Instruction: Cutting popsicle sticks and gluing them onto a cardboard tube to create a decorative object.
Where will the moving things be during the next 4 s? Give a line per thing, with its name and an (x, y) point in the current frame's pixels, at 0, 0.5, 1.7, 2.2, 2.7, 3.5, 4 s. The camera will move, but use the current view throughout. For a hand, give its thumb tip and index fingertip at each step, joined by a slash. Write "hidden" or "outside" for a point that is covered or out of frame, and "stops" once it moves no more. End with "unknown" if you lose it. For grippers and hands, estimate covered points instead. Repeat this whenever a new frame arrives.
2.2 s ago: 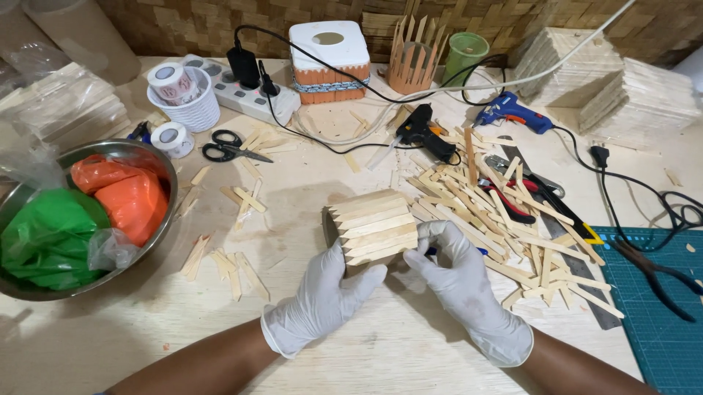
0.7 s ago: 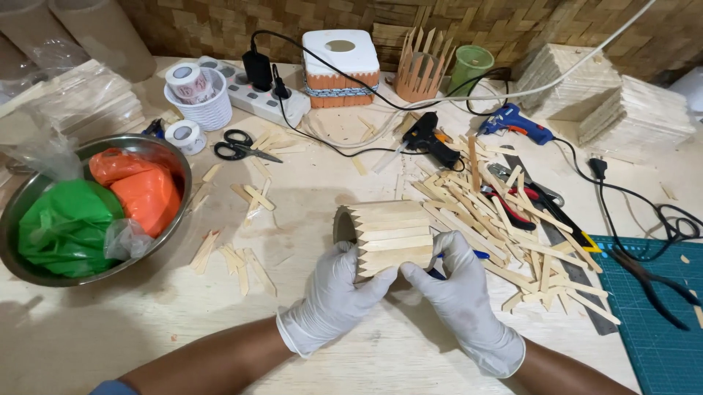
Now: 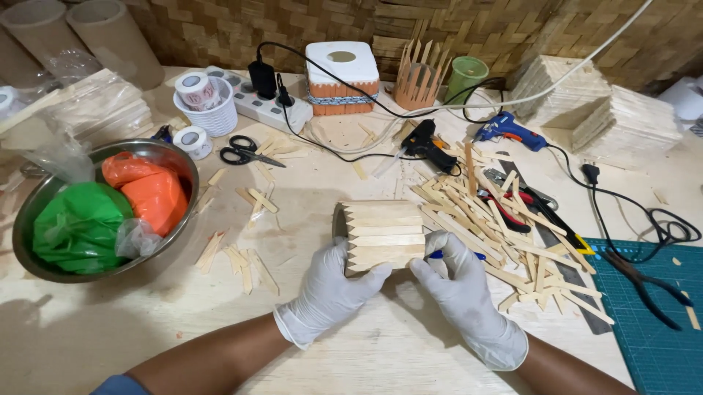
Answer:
cardboard tube partly covered with popsicle sticks: (379, 236) (373, 233) (362, 228) (313, 177) (346, 172) (348, 162) (350, 178)
left hand: (387, 264)/(387, 244) (376, 255)/(375, 236) (375, 250)/(369, 228) (336, 191)/(323, 165) (360, 196)/(350, 181) (365, 188)/(353, 170) (340, 104)/(320, 65)
right hand: (414, 262)/(427, 258) (416, 255)/(415, 258) (429, 254)/(406, 238) (438, 241)/(438, 217) (444, 247)/(442, 228) (438, 244)/(438, 227) (429, 242)/(432, 228)

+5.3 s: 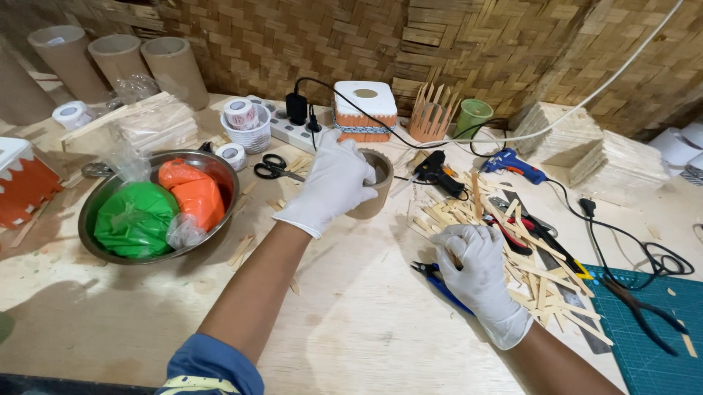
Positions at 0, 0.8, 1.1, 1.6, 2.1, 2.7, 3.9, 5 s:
left hand: (371, 196)/(366, 185) (342, 152)/(342, 144) (305, 118)/(300, 113) (369, 186)/(366, 179) (413, 192)/(396, 90) (391, 279)/(418, 170) (412, 271)/(421, 238) (421, 256)/(419, 237)
right hand: (438, 250)/(436, 244) (434, 251)/(436, 247) (432, 252)/(434, 249) (433, 255)/(436, 251) (442, 248)/(434, 247) (443, 249)/(437, 244) (482, 248)/(484, 240) (444, 255)/(441, 250)

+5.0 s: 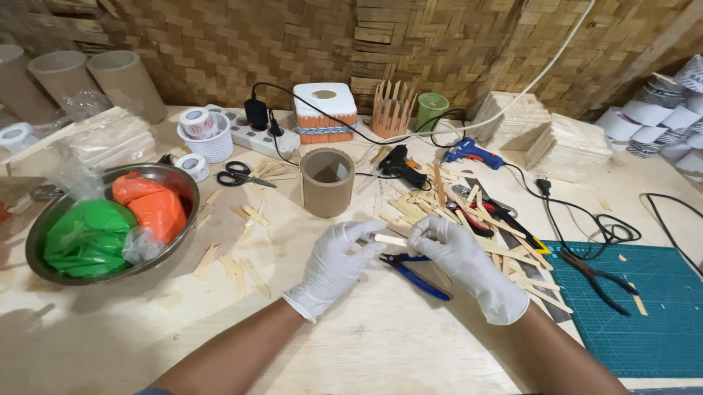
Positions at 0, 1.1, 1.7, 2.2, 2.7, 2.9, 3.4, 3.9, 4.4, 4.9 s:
cardboard tube partly covered with popsicle sticks: (327, 182) (327, 182) (335, 186) (356, 253) (352, 260) stops
wooden popsicle stick: (391, 240) (419, 192) (414, 208) (365, 272) (366, 278) (367, 283) (365, 287) (361, 285) stops
left hand: (386, 247)/(383, 228) (349, 202)/(350, 181) (347, 209)/(346, 193) (363, 284)/(362, 259) (356, 291)/(355, 257) (351, 293)/(354, 261) (351, 292)/(357, 266) (350, 281)/(357, 259) stops
right hand: (410, 244)/(407, 240) (457, 201)/(452, 200) (437, 232)/(431, 234) (403, 277)/(398, 284) (402, 285)/(401, 291) (404, 288)/(403, 288) (405, 291)/(406, 295) (403, 291)/(404, 298) (404, 294)/(405, 297) (396, 294)/(396, 291)

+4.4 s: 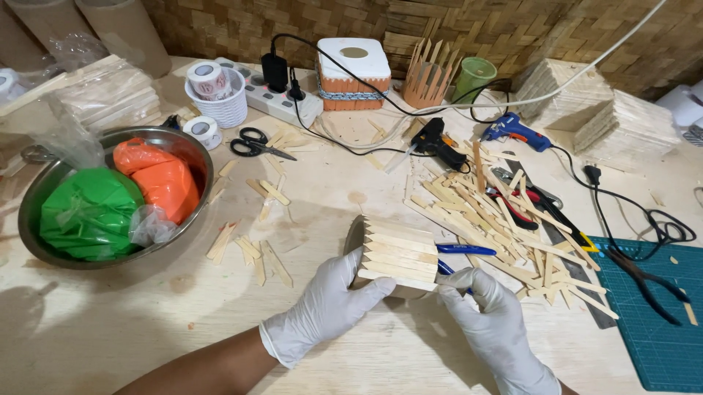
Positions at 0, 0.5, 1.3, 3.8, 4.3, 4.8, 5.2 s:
cardboard tube partly covered with popsicle sticks: (392, 255) (390, 254) (383, 249) (353, 219) (356, 228) (359, 230) (356, 225)
wooden popsicle stick: (399, 281) (394, 280) (393, 269) (365, 235) (372, 245) (377, 250) (374, 245)
left hand: (391, 279)/(398, 254) (388, 278)/(393, 253) (380, 266)/(382, 239) (351, 236)/(347, 212) (357, 246)/(356, 216) (362, 250)/(358, 217) (357, 246)/(356, 214)
right hand: (442, 289)/(443, 292) (436, 291)/(437, 288) (436, 289)/(452, 264) unknown

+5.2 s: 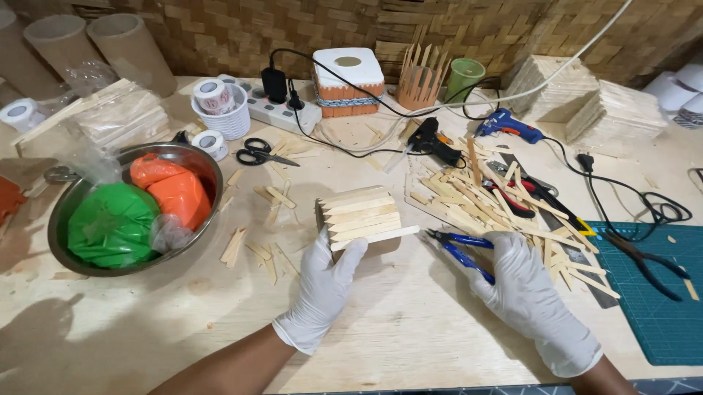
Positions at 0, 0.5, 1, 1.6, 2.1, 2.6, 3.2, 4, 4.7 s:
cardboard tube partly covered with popsicle sticks: (359, 219) (361, 226) (365, 230) (366, 233) (367, 235) (367, 237) (371, 239) (335, 182) (348, 182)
blue-handled flush cutters: (458, 247) (443, 303) (429, 286) (426, 284) (426, 287) (424, 287) (430, 287) (504, 271) (470, 279)
wooden popsicle stick: (377, 237) (378, 244) (383, 254) (383, 255) (382, 256) (384, 258) (390, 259) (368, 204) (426, 243)
left hand: (361, 238)/(358, 210) (360, 247)/(359, 221) (365, 255)/(364, 226) (365, 257)/(365, 232) (364, 259)/(365, 236) (366, 262)/(365, 237) (375, 266)/(367, 236) (366, 206)/(350, 200) (435, 247)/(433, 227)
right hand: (471, 271)/(485, 240) (468, 315)/(429, 312) (439, 299)/(419, 292) (435, 299)/(415, 278) (433, 300)/(418, 295) (433, 300)/(417, 313) (436, 299)/(423, 310) (508, 286)/(489, 285) (477, 292)/(471, 290)

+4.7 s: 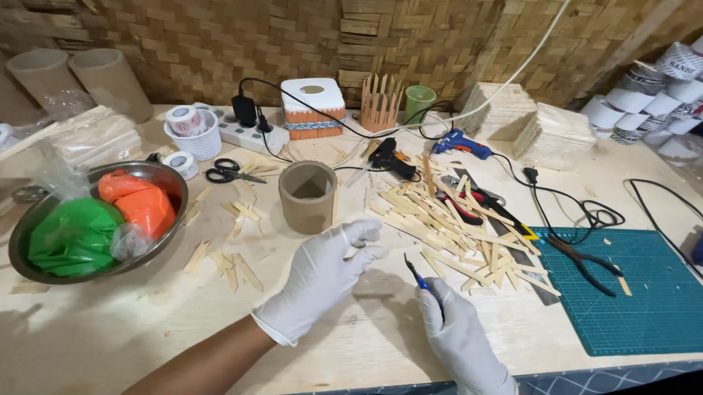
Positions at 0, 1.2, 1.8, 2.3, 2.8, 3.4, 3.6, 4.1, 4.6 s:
blue-handled flush cutters: (421, 282) (404, 239) (401, 244) stops
wooden popsicle stick: (371, 246) (364, 224) stops
left hand: (379, 248)/(378, 231) (361, 227)/(367, 227) (361, 230)/(369, 230) (363, 232)/(371, 229) (363, 230)/(371, 233) (363, 232)/(371, 227) (364, 232)/(371, 230) (365, 234)/(373, 233) (359, 231)/(367, 234)
right hand: (426, 293)/(423, 293) (399, 247)/(399, 226) (396, 248)/(391, 244) (401, 249)/(391, 235) (400, 250)/(392, 238) (398, 251)/(395, 247) (398, 251)/(396, 246) (395, 257)/(396, 245) (393, 259)/(398, 235)

